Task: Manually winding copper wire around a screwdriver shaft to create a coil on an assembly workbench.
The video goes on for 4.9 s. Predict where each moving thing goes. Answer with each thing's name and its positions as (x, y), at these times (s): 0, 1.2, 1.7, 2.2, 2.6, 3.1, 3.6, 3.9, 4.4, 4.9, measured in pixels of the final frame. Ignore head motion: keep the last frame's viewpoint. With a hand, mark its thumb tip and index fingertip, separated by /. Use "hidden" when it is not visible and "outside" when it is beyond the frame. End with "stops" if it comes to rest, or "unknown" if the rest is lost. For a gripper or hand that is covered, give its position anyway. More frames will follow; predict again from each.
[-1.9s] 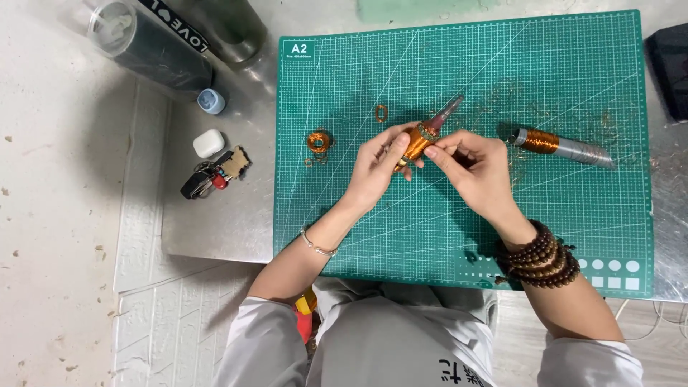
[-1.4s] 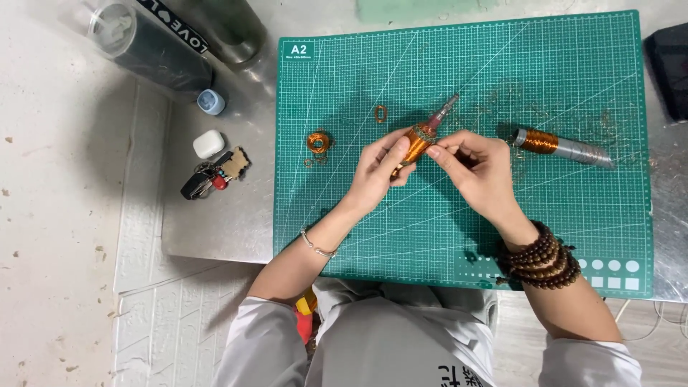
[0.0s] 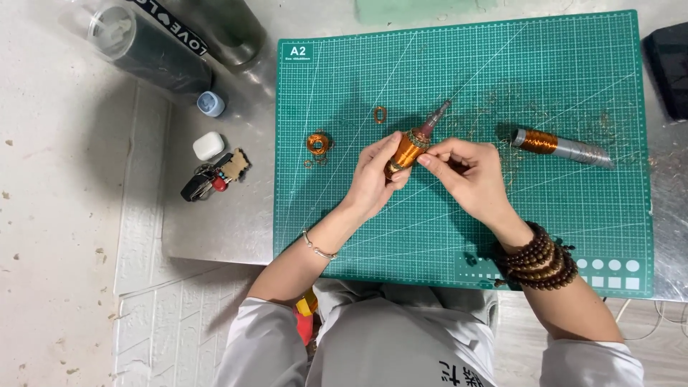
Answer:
left hand: (399, 136)/(420, 138) (398, 140)/(411, 119) (396, 143)/(404, 117) (400, 144)/(411, 120) (399, 146)/(411, 124) (395, 139)/(418, 122) (390, 140)/(412, 121) (390, 140)/(412, 121) (390, 138)/(412, 123) (394, 142)/(417, 126)
right hand: (421, 156)/(420, 161) (436, 153)/(435, 155) (432, 154)/(430, 151) (429, 155)/(427, 149) (428, 159)/(422, 154) stops

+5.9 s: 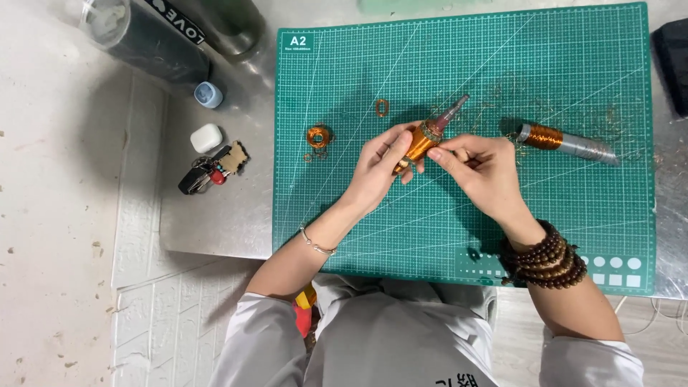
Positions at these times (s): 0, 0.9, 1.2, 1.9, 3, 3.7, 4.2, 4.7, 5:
left hand: (409, 136)/(428, 125) (408, 138)/(428, 128) (406, 134)/(427, 124) (407, 135)/(423, 120) (404, 134)/(419, 120) (398, 133)/(420, 120) (399, 132)/(412, 114) (407, 139)/(421, 120) (406, 137)/(420, 117)
right hand: (434, 152)/(431, 153) (431, 154)/(431, 150) (430, 154)/(426, 151) (431, 157)/(424, 151) (433, 150)/(429, 146) (435, 148)/(432, 146) (426, 154)/(423, 140) (425, 147)/(432, 151) (426, 144)/(430, 152)

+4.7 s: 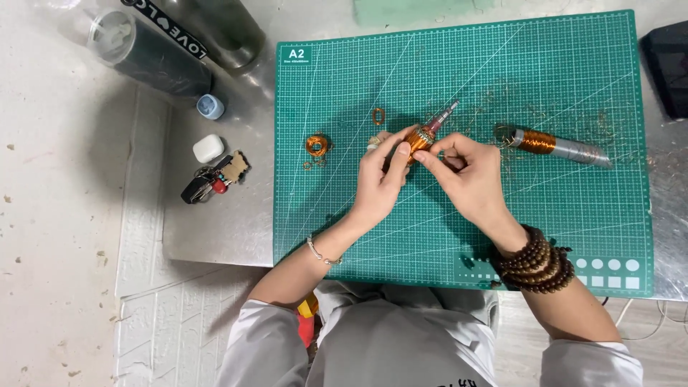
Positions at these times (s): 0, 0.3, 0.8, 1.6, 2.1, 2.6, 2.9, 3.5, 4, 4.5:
left hand: (403, 147)/(417, 128) (402, 144)/(416, 125) (403, 144)/(415, 129) (413, 152)/(426, 138) (405, 144)/(421, 133) (412, 153)/(426, 135) (410, 151)/(427, 134) (408, 150)/(428, 137) (416, 159)/(429, 139) (411, 152)/(426, 136)

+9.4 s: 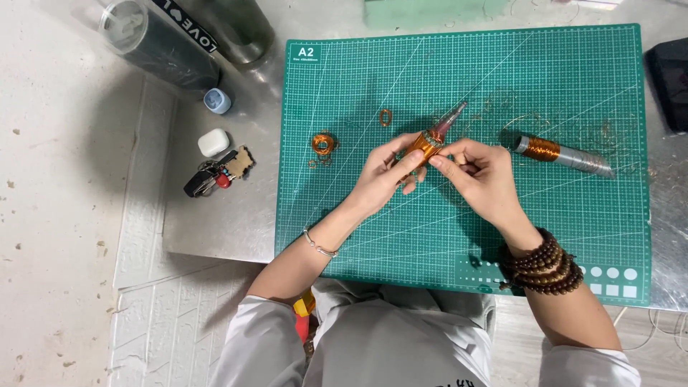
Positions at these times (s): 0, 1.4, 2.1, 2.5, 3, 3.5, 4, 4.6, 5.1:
screwdriver wrapped in copper wire: (428, 145) (423, 140) (419, 136) (423, 143) (423, 144) (413, 141) (406, 135) (417, 137) (424, 142)
left hand: (422, 154)/(434, 136) (416, 149)/(428, 136) (411, 145)/(423, 131) (417, 150)/(427, 135) (416, 154)/(428, 134) (407, 149)/(421, 129) (397, 142)/(413, 126) (417, 148)/(421, 128) (410, 148)/(430, 136)
right hand: (433, 162)/(435, 159) (445, 161)/(441, 163) (447, 170)/(442, 170) (449, 165)/(448, 170) (457, 158)/(454, 164) (467, 151)/(465, 159) (473, 147)/(471, 151) (425, 159)/(422, 143) (427, 155)/(431, 167)

